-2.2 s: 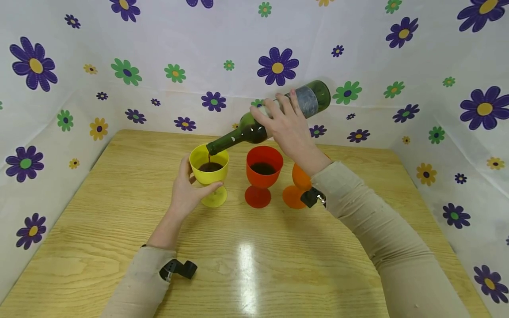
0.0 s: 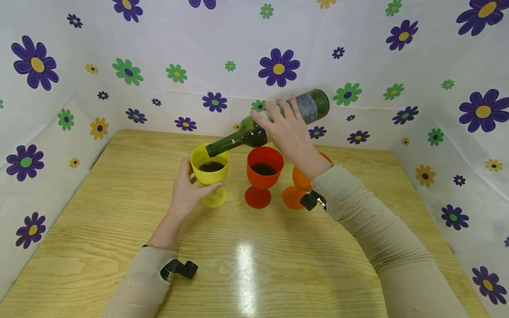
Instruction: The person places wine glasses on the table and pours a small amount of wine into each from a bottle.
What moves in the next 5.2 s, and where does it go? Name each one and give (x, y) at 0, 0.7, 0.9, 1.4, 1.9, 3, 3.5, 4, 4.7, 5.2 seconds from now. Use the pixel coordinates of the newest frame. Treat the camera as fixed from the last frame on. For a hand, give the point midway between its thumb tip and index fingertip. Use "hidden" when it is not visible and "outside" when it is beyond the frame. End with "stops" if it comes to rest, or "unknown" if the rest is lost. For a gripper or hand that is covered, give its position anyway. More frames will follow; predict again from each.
green glass wine bottle: (270, 123) (268, 125) (268, 126) (269, 123) (280, 118) (336, 122) (358, 141) (367, 159) (373, 168) (375, 169)
right hand: (264, 123) (262, 127) (261, 128) (265, 127) (279, 121) (333, 123) (352, 142) (361, 157) (368, 164) (369, 166)

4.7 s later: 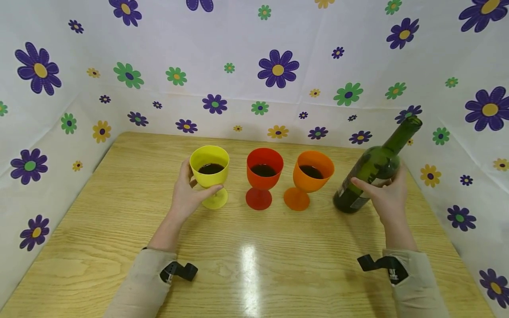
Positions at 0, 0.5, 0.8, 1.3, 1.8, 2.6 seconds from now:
right hand: (369, 165) (371, 167) (368, 168) (369, 171) (370, 172) (377, 185)

